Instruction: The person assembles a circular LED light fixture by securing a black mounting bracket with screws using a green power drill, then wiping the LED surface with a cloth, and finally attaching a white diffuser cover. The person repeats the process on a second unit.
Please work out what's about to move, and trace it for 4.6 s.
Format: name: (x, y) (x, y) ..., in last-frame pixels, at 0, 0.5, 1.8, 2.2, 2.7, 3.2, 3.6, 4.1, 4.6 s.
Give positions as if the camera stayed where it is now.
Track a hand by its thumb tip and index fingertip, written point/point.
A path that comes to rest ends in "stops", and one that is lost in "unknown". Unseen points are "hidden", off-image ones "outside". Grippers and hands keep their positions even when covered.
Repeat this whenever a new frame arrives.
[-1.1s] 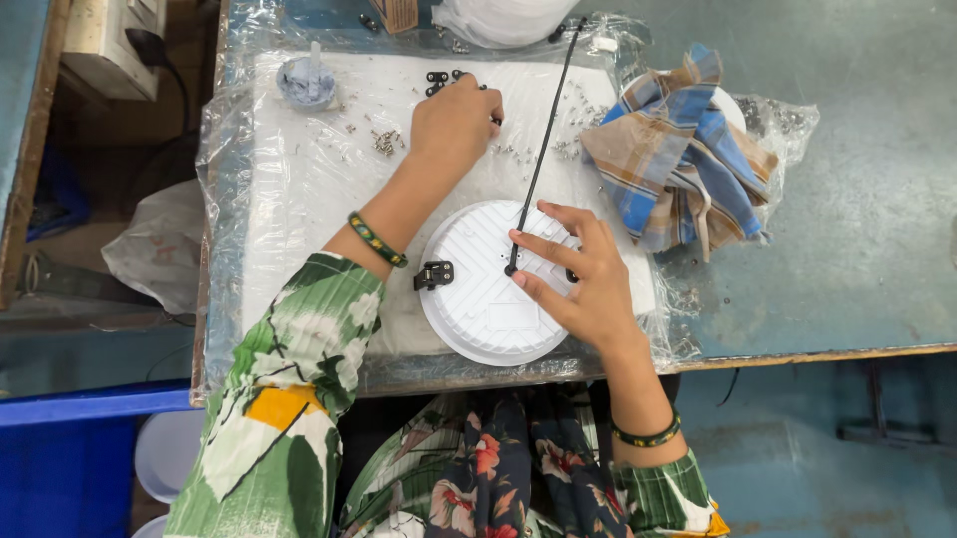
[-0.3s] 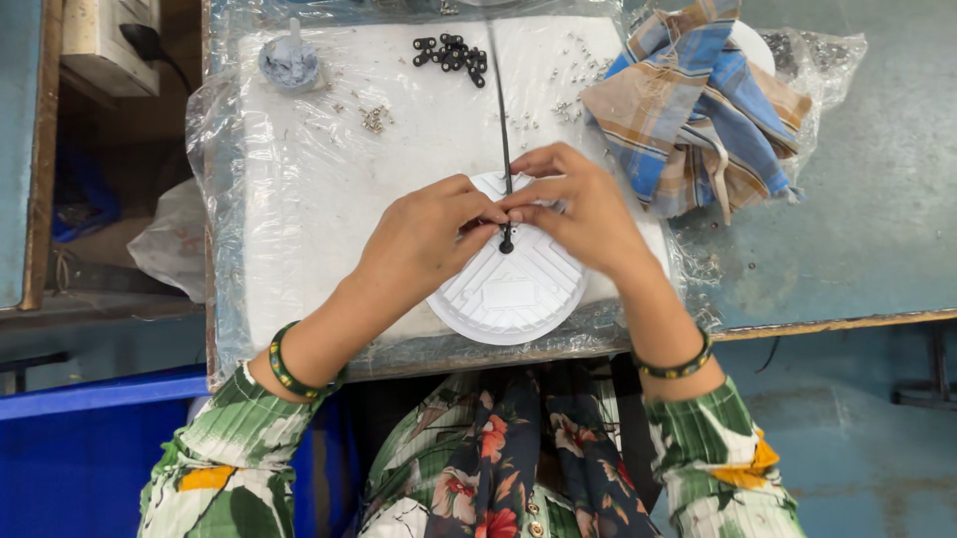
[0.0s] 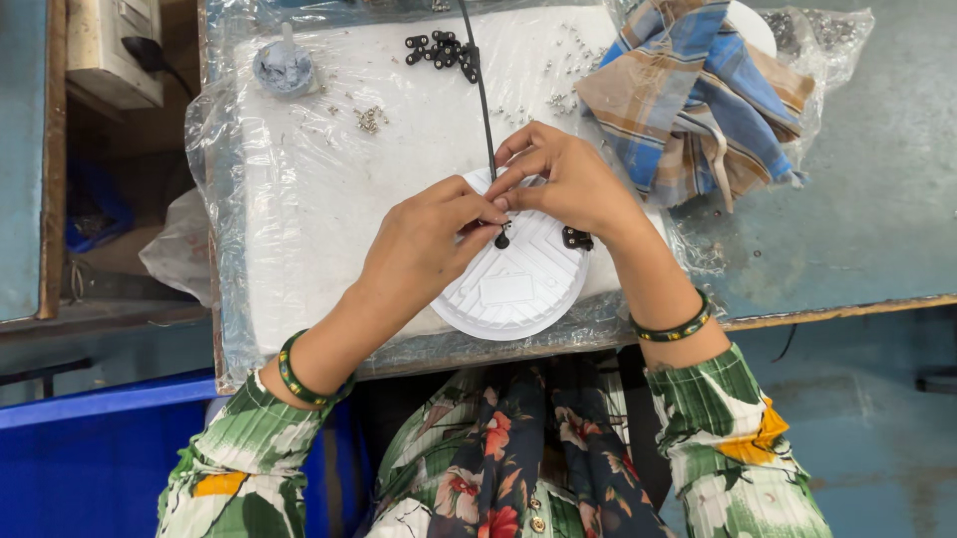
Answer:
green power drill: hidden hidden hidden hidden outside outside (658, 62) (640, 85) (632, 82)
left hand: (494, 231)/(497, 217) (491, 219)/(498, 209) (489, 221)/(495, 216) (504, 222)/(504, 213) (519, 228)/(516, 218) (518, 239)/(517, 231) (516, 240)/(511, 224) (519, 246)/(514, 232) (521, 245)/(514, 232)
right hand: (505, 209)/(490, 189) (503, 207)/(492, 186) (503, 197)/(493, 180) (514, 91)/(521, 61) outside outside (910, 77)/(628, 65) (877, 96)/(649, 68) (690, 141)/(638, 60)

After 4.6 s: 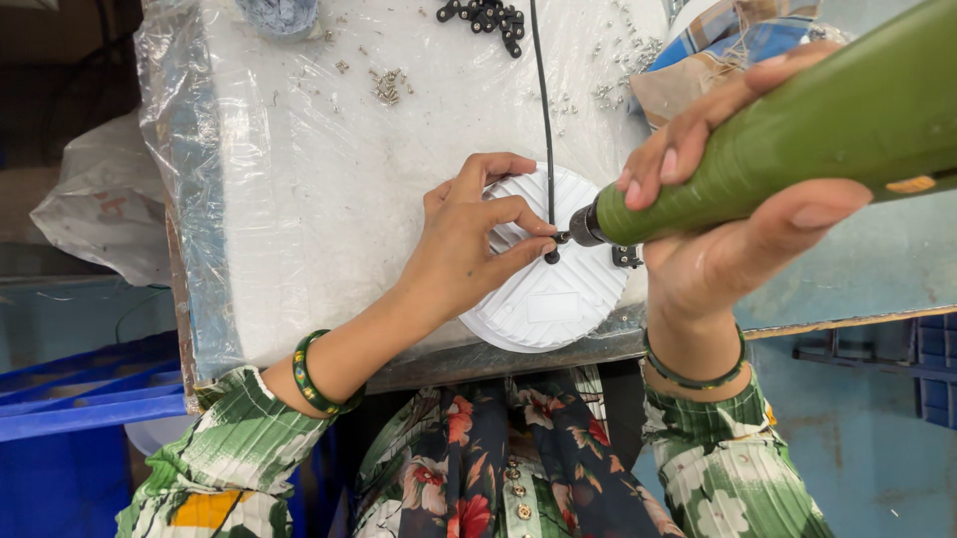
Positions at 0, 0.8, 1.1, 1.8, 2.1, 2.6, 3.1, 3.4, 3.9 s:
green power drill: (785, 146) (774, 174) (801, 197) (797, 196) (797, 197) (780, 194) (744, 216) (685, 198) (643, 163)
left hand: (545, 254)/(540, 241) (549, 258)/(543, 244) (550, 254)/(545, 242) (556, 289)/(574, 230) (554, 289)/(571, 229) (559, 290)/(574, 233) (556, 339)/(581, 200) (557, 358)/(581, 214) (561, 351)/(583, 208)
right hand: (841, 225)/(748, 98) (719, 172)/(770, 112) (681, 159)/(746, 144) (767, 164)/(839, 119) (766, 167)/(842, 119) (803, 165)/(858, 100) (825, 205)/(872, 146) (830, 267)/(866, 209) (768, 236)/(788, 244)

